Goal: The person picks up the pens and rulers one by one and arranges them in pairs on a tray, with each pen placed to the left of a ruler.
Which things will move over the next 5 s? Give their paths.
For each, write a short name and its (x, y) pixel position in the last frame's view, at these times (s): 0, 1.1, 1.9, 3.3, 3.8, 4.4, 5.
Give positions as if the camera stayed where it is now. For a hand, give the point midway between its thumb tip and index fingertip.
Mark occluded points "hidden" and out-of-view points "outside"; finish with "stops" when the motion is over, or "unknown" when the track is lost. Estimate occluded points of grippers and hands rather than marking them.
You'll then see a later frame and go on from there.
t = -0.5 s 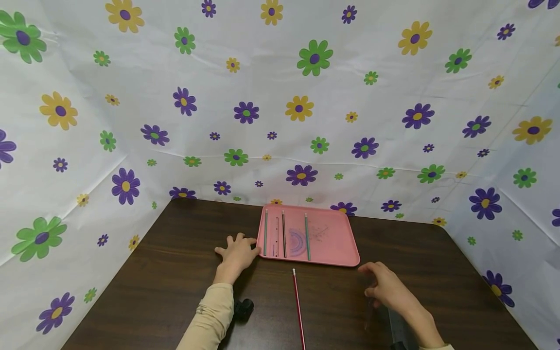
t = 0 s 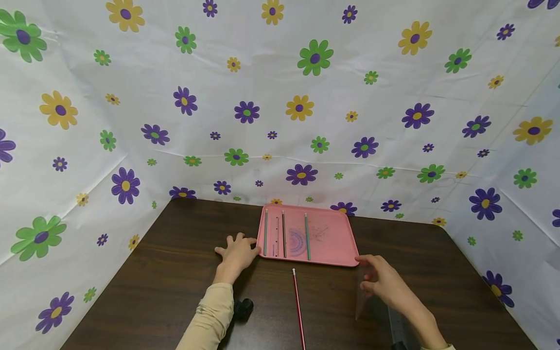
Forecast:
clear triangular set square: (362, 292) (350, 271) (337, 255) (323, 240) stops
right hand: (364, 276) (353, 257) (340, 244) (326, 232) (323, 234) stops

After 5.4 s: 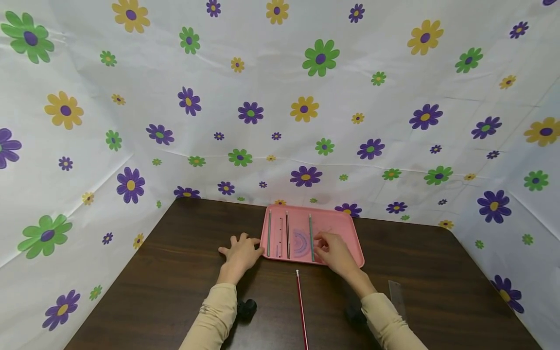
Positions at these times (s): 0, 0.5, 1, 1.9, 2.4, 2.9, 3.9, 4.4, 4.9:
red pencil: (302, 310) (302, 310) (302, 310) (302, 310) (304, 311) (304, 311) (308, 310) (315, 297) (324, 275)
right hand: (317, 245) (307, 256) (302, 268) (299, 284) (298, 288) (299, 288) (302, 284) (311, 271) (322, 252)

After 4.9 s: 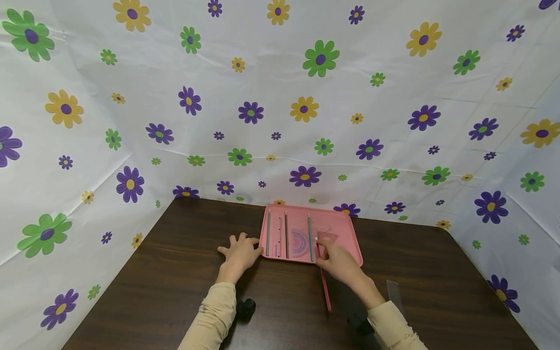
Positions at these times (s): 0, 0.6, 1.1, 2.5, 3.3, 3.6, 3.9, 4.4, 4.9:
red pencil: (323, 274) (331, 259) (337, 252) (328, 243) (334, 242) stops
right hand: (321, 252) (332, 240) (339, 237) (331, 233) (336, 231) (335, 232) (335, 232) (338, 234) (348, 238)

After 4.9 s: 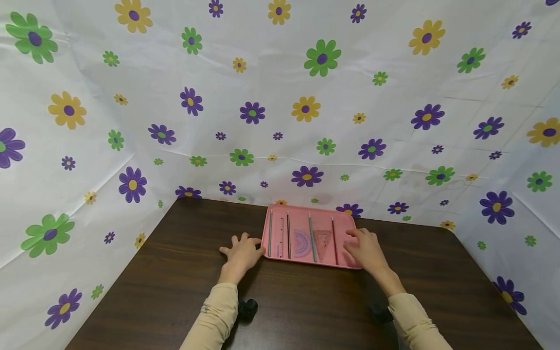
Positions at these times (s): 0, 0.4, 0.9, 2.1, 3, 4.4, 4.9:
clear straight ruler: (399, 299) (399, 299) (399, 299) (411, 317) (408, 315) (410, 310) (403, 297)
right hand: (350, 239) (362, 248) (378, 266) (397, 298) (396, 299) (396, 285) (391, 274)

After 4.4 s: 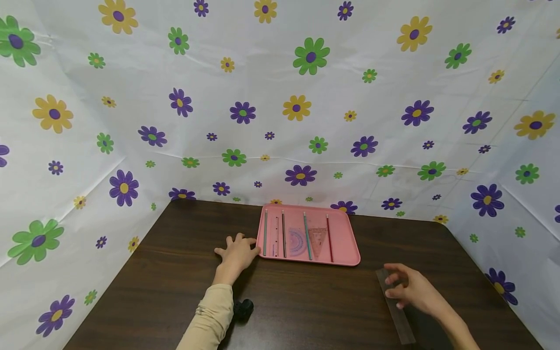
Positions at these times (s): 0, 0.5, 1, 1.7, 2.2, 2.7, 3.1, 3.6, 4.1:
clear straight ruler: (395, 306) (387, 294) (376, 278) (361, 256) (353, 248) (347, 241) (343, 241) stops
right hand: (390, 281) (385, 270) (376, 258) (362, 238) (355, 231) (349, 226) (346, 228) (343, 235) (340, 232)

